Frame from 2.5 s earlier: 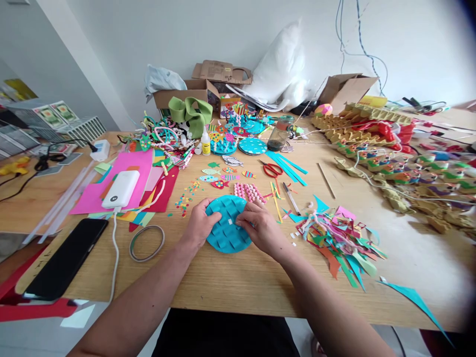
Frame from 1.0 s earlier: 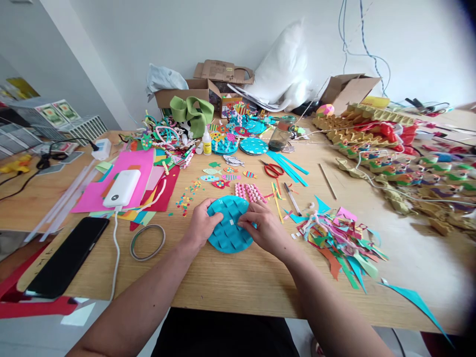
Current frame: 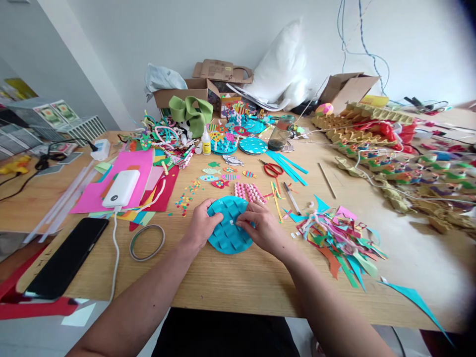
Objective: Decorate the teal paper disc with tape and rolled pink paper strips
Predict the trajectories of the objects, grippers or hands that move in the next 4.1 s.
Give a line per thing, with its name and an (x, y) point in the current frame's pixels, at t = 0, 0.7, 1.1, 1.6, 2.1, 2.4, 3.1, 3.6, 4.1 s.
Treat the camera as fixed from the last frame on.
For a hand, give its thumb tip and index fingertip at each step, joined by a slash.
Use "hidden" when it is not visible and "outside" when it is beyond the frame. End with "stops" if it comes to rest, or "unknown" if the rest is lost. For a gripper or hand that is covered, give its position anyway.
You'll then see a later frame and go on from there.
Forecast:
right hand: (238, 221)/(237, 227) (238, 222)/(237, 226) (237, 220)/(237, 226) (239, 218)/(239, 223) (249, 214)/(235, 205) (237, 227)/(232, 227) (239, 221)/(234, 222) (336, 223)/(326, 224) (354, 232)/(347, 233)

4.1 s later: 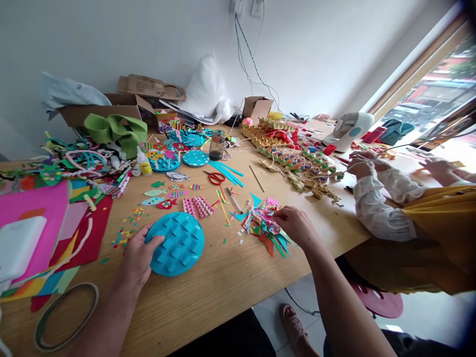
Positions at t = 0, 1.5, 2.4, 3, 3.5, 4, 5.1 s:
teal paper disc with raised loops: (176, 243) (150, 229) (137, 221) (136, 223) (152, 238) (163, 246) (170, 255)
left hand: (168, 236)/(162, 225) (138, 226)/(133, 220) (121, 225)/(115, 220) (117, 225)/(114, 220) (135, 239)/(130, 234) (139, 251)/(142, 244) (134, 256)/(147, 258)
right hand: (274, 217)/(271, 219) (205, 260)/(199, 264) (208, 255)/(209, 249) (209, 235)/(208, 233) (184, 230)/(181, 236) (191, 232)/(194, 242) (195, 235)/(194, 238)

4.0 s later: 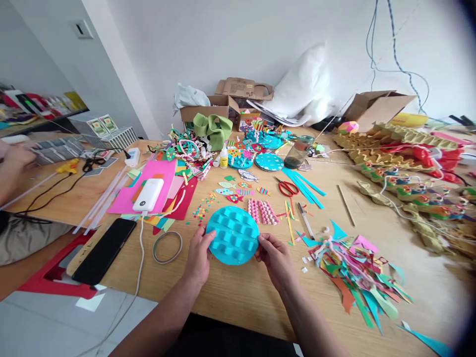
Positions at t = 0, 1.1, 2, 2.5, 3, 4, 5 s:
left hand: (216, 230)/(216, 225) (209, 231)/(214, 235) (207, 253)/(210, 230) (209, 257)/(209, 234) (211, 257)/(210, 234) (209, 254)/(207, 233) (209, 252)/(207, 233)
right hand: (258, 235)/(257, 243) (259, 238)/(254, 239) (276, 246)/(273, 241) (271, 244)/(269, 237) (266, 243)/(261, 238) (274, 239)/(272, 235) (278, 216)/(278, 220)

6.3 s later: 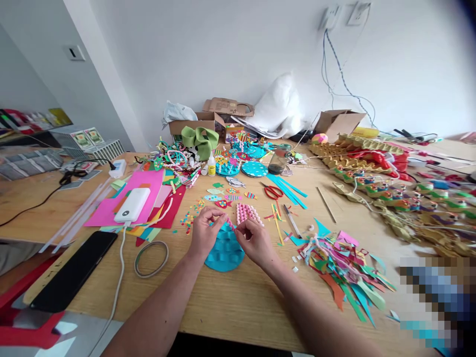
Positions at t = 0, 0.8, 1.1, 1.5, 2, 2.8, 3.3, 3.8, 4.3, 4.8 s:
rolled pink paper strip: (231, 224) (229, 231) (231, 226) (229, 228) (228, 230) (237, 241) (239, 251) (237, 253) (235, 251) (238, 256)
left hand: (226, 215)/(225, 216) (227, 219)/(224, 219) (223, 210)/(225, 211) (228, 218)/(227, 218) (227, 218)/(226, 219) (224, 247)/(225, 241) (224, 267)/(227, 265) (233, 253)/(235, 256) (233, 253)/(233, 255) (235, 256)/(236, 258)
right hand: (236, 230)/(238, 235) (229, 240)/(230, 243) (231, 236)/(233, 240) (230, 242)/(232, 245) (232, 245)/(233, 248) (234, 249)/(234, 253) (233, 261)/(233, 265) (231, 266)/(229, 269) (235, 263)/(233, 265) (232, 268)/(233, 273)

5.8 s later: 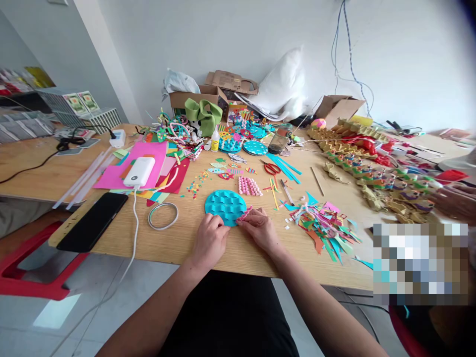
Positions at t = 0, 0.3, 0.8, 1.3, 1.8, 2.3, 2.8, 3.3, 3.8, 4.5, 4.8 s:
rolled pink paper strip: (245, 215) (243, 215) (243, 213) (242, 214) (242, 211) (243, 209) (242, 209) stops
left hand: (228, 229)/(232, 233) (226, 229)/(233, 231) (229, 231)/(235, 229) (238, 219)/(239, 212) (237, 214)/(239, 210) (236, 220)/(236, 219) stops
right hand: (238, 221)/(236, 223) (236, 222)/(235, 225) (237, 219)/(240, 223) (237, 220)/(238, 224) (238, 218)/(237, 220) (239, 216)/(237, 221) (240, 216)/(237, 219) (247, 213)/(243, 214) (236, 212)/(235, 208) stops

